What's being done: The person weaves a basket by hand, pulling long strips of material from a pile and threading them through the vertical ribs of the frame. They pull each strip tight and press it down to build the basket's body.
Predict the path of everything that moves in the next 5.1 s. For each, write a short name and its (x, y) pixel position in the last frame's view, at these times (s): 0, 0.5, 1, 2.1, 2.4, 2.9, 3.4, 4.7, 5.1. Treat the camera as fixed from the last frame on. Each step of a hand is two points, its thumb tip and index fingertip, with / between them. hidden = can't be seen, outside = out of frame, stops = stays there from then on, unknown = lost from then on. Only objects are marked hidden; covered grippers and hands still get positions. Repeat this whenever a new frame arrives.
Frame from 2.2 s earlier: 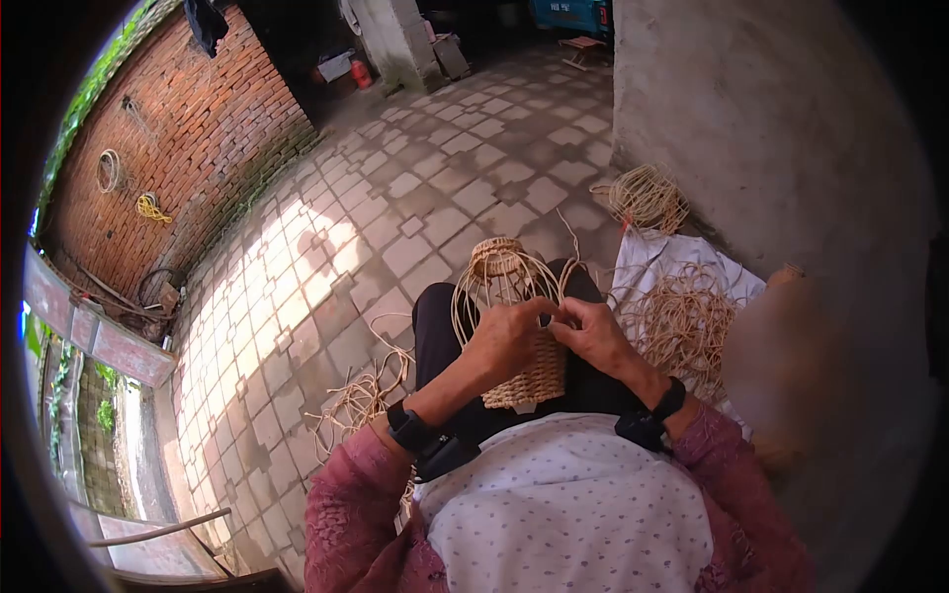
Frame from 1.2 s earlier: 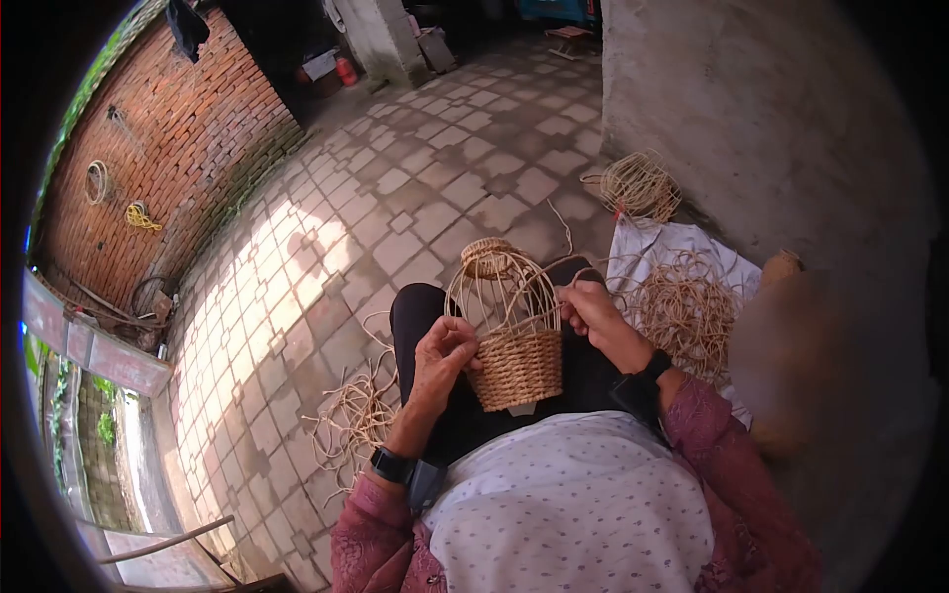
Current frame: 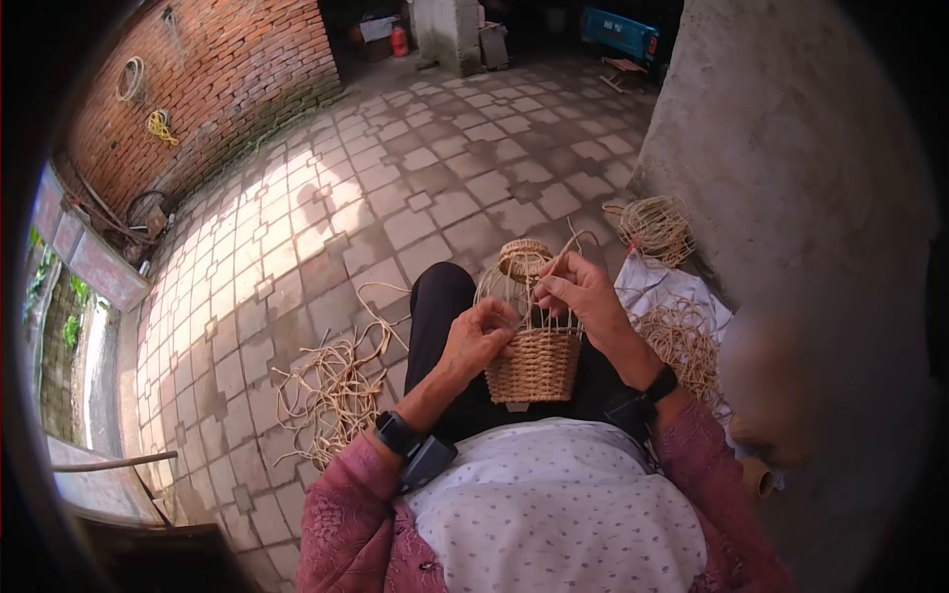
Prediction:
long straw weaving strand: (560, 258) (537, 288) (586, 274) (566, 294) (569, 294) (576, 300) (605, 297) (588, 303) (563, 264)
left hand: (510, 333)/(512, 322) (507, 330)/(512, 319) (516, 318)/(513, 323) (476, 293)/(490, 300) (474, 332)/(481, 325) (554, 322)/(578, 301) (558, 335)/(585, 308) (517, 327)/(513, 326) (519, 330)/(502, 335)
right hand: (546, 275)/(547, 280) (539, 307)/(540, 283) (590, 301)/(592, 303) (583, 313)/(583, 307) (584, 315)/(584, 309) (583, 313)/(583, 306) (643, 316)/(646, 310) (593, 307)/(579, 309) (540, 293)/(543, 283)

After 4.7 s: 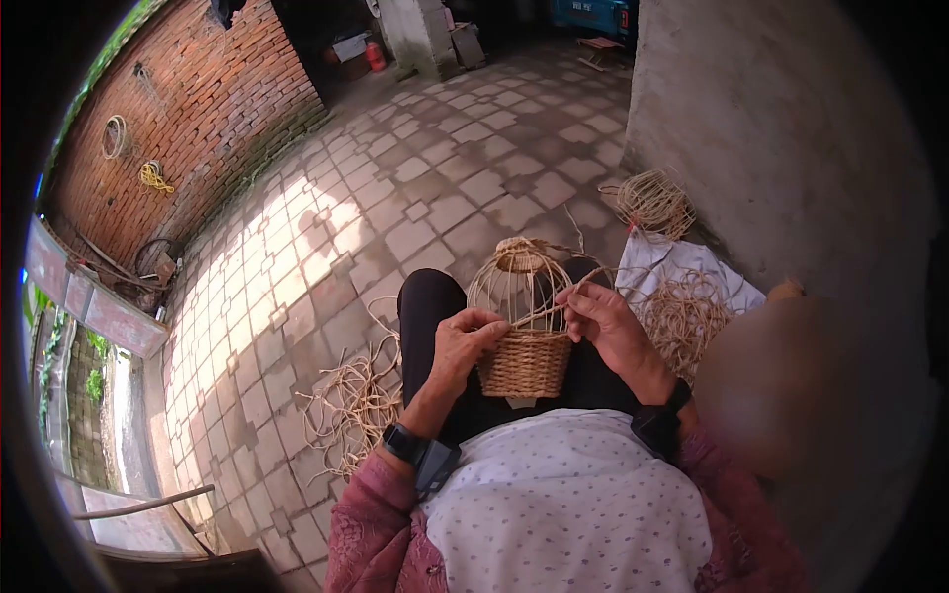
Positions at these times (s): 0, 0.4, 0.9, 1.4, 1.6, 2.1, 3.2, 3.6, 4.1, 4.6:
partly woven wicker basket: (523, 326) (525, 329) (517, 323) (513, 324) (511, 326) (528, 310) (527, 308) stops
long straw weaving strand: (571, 292) (542, 256) (585, 253) (595, 249) (593, 249) (592, 281) (609, 297) (641, 312) (588, 286) (575, 339)
left hand: (504, 325)/(501, 324) (510, 328)/(495, 334) (494, 386)/(473, 389) (492, 397)/(470, 398) (492, 403)/(469, 405) (500, 322)/(477, 326) (499, 321)/(475, 324) (498, 318)/(473, 319) (496, 317)/(471, 319) (477, 316)/(457, 315)
right hand: (575, 296)/(562, 299) (523, 289)/(525, 278) (551, 398)/(536, 390) (575, 407)/(551, 383) (569, 409)/(555, 394) (602, 298)/(599, 302) (638, 308)/(639, 302) (691, 352)/(707, 356) (602, 297)/(602, 297) (710, 394)/(708, 398)

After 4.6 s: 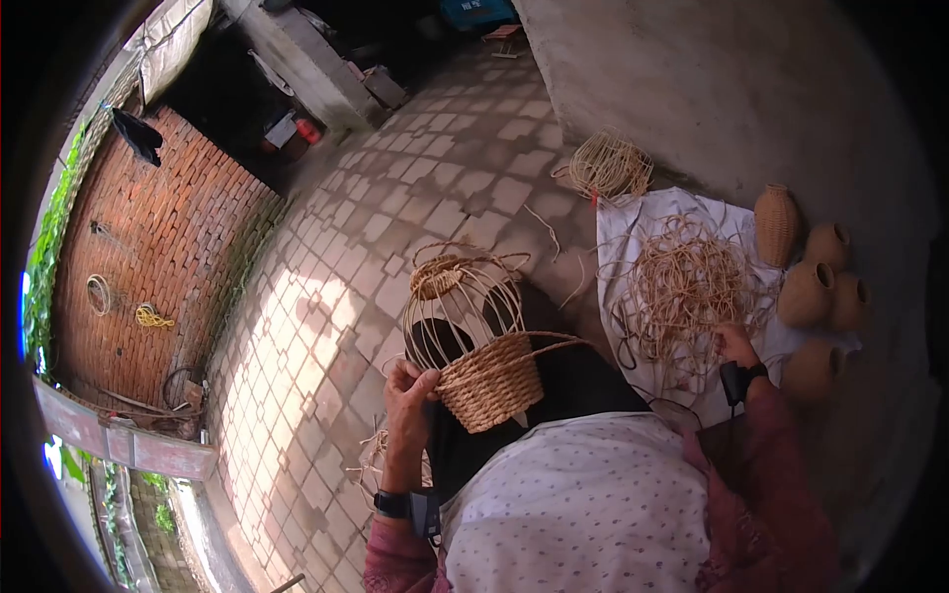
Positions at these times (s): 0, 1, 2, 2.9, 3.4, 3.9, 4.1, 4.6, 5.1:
partly woven wicker basket: (474, 345) (470, 347) (469, 348) (476, 347) (471, 347) (448, 335) (458, 334) (463, 342) (474, 338)
long straw weaving strand: (571, 337) (547, 361) (625, 329) (588, 329) (534, 324) (530, 300) (530, 300) hidden hidden
long straw weaving strand: (553, 348) (553, 348) (553, 348) (553, 348) (547, 374) (505, 359) (532, 346) (544, 302) (497, 256)
left hand: (435, 371)/(420, 376) (422, 377)/(412, 383) (418, 380)/(409, 382) (424, 380)/(414, 382) (419, 379)/(410, 383) (421, 355)/(400, 364) (452, 349)/(436, 364) (431, 336)/(443, 346) (468, 353)/(462, 349)
right hand: (726, 339)/(725, 343) (520, 294)/(522, 289) (704, 317)/(705, 323) (631, 331)/(636, 331) (537, 323)/(535, 329) (546, 351)/(536, 357) (519, 395)/(504, 389) (496, 332)/(486, 339) (463, 303)/(461, 304)

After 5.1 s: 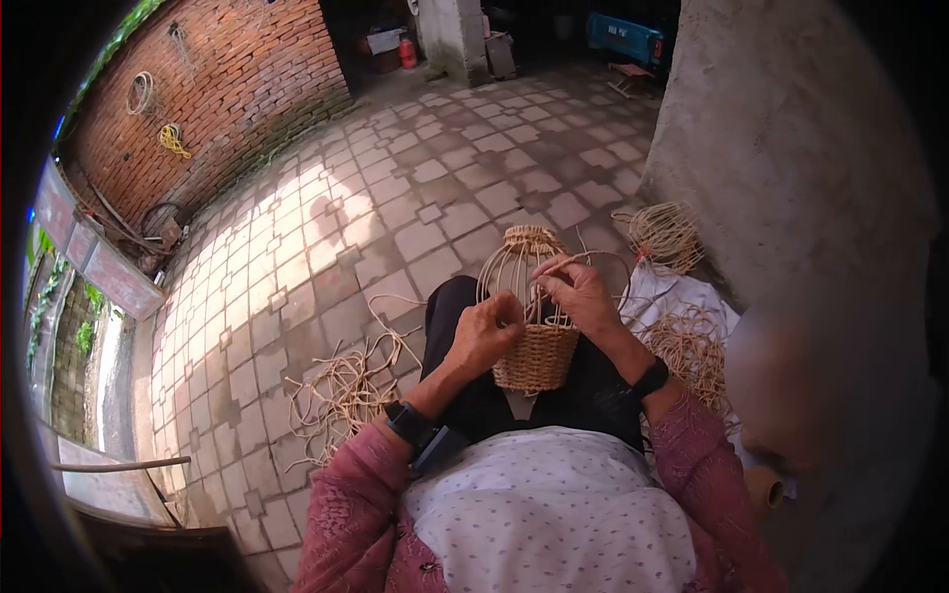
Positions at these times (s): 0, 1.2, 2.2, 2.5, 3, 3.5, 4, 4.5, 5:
partly woven wicker basket: (531, 316) (534, 333) (538, 331) (534, 336) (545, 333) (550, 332) (540, 339) (536, 341) (534, 334)
long straw weaving strand: (586, 256) (589, 279) (571, 288) (581, 296) (608, 317) (641, 343) (608, 325) (584, 258) (609, 315)
left hand: (518, 327)/(515, 320) (516, 323)/(513, 315) (542, 325)/(548, 307) (515, 318)/(510, 308) (562, 328)/(574, 312) (552, 318)/(554, 299) (509, 328)/(503, 319) (509, 325)/(501, 320) (499, 321)/(494, 319)
right hand: (543, 280)/(540, 279) (553, 293)/(556, 286) (573, 298)/(575, 291) (572, 315)/(583, 303) (635, 334)/(637, 333) (630, 308)/(617, 320) (622, 299)/(612, 299) (549, 302)/(551, 295) (640, 333)/(641, 328)

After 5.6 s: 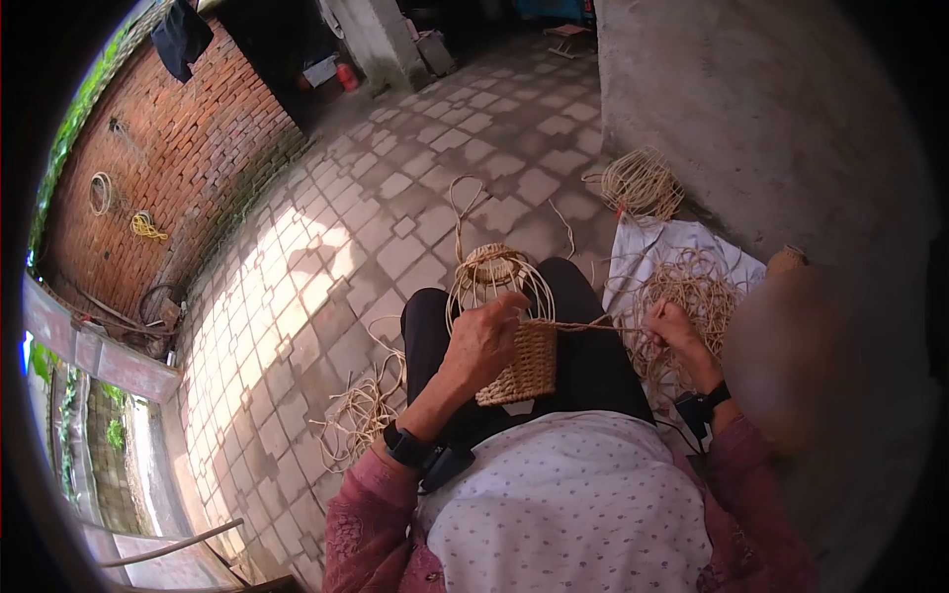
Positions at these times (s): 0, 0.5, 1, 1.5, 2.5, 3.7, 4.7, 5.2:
long straw weaving strand: hidden hidden (583, 320) (582, 301) (569, 318) (580, 294) (573, 305) (564, 298)
long straw weaving strand: (596, 326) (519, 328) (521, 364) (583, 365) stops
left hand: (513, 316)/(520, 301) (495, 317)/(493, 307) (477, 332)/(471, 321) (492, 332)/(488, 333) (500, 327)/(490, 305) (485, 307)/(483, 288) (490, 323)/(484, 307) (490, 320)/(487, 309)
right hand: (648, 313)/(652, 314) (534, 332)/(539, 315) (559, 340)/(551, 341) (564, 305)/(554, 315) (589, 305)/(593, 313) (602, 309)/(607, 311) (592, 317)/(599, 301) (570, 306)/(580, 308)

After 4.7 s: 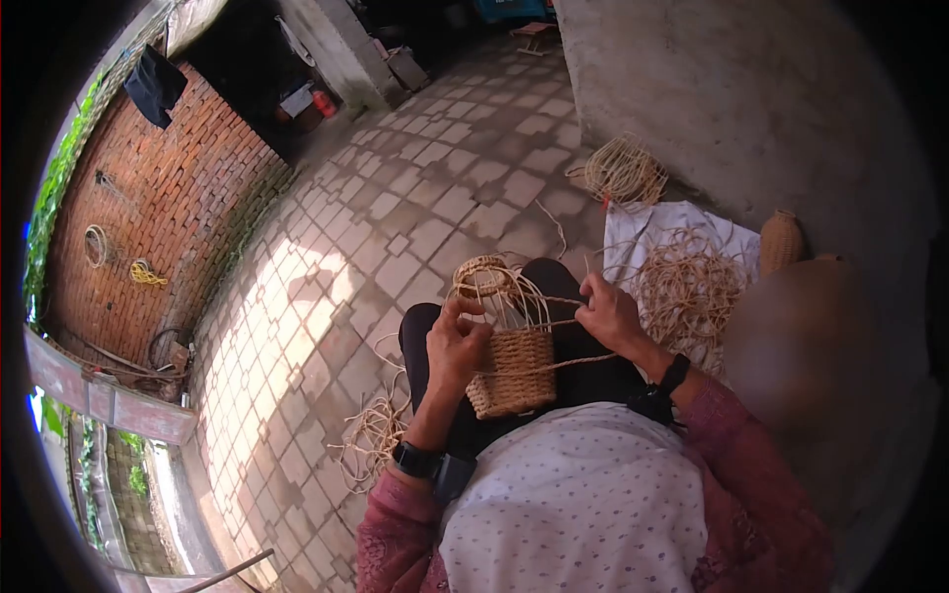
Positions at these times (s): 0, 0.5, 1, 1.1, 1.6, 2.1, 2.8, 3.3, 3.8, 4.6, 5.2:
long straw weaving strand: (564, 301) (554, 295) (535, 283) (553, 299) (583, 324) (594, 323) (563, 300) (589, 252) (529, 283) (519, 271) (567, 293)
left hand: (483, 329)/(476, 314) (483, 326)/(479, 316) (486, 326)/(480, 317) (486, 327)/(480, 318) (487, 326)/(481, 318) (484, 327)/(478, 318) (461, 335)/(454, 333) (498, 325)/(502, 308) (478, 333)/(474, 322) (489, 320)/(489, 303) (521, 319)/(525, 298)
right hand: (584, 310)/(589, 293) (560, 302)/(571, 303) (534, 292)/(536, 284) (560, 305)/(563, 305) (555, 275)/(558, 263) (711, 333)/(719, 342) (563, 295)/(547, 306) (546, 284)/(549, 283) (533, 306)/(537, 306) (524, 284)/(525, 275) (595, 302)/(600, 304)

